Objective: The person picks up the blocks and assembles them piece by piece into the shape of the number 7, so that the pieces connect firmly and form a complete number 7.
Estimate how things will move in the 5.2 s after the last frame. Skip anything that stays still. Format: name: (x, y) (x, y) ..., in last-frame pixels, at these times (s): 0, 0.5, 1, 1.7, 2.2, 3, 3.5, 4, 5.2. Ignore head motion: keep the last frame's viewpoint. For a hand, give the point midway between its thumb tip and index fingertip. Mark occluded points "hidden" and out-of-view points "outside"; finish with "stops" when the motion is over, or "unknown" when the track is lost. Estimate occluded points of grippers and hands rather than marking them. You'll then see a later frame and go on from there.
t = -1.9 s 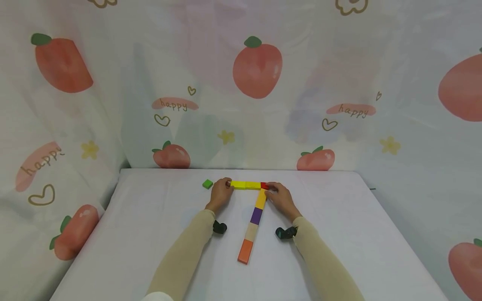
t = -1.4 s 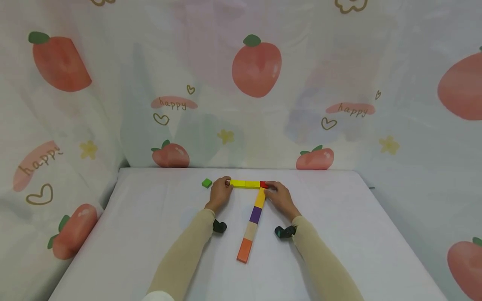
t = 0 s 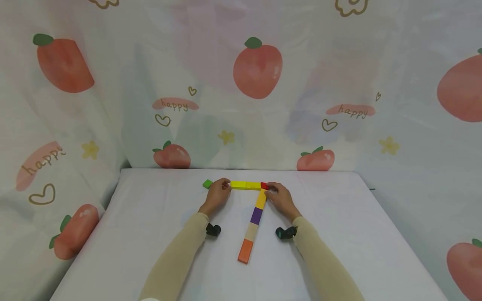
small green block: (207, 184) (207, 184) (207, 184) (207, 184) (207, 184) (208, 183) (208, 183) (208, 184) (220, 183)
left hand: (239, 185) (235, 185) (227, 181) (216, 178) (214, 181) (217, 184) (215, 184) (216, 184) (228, 183)

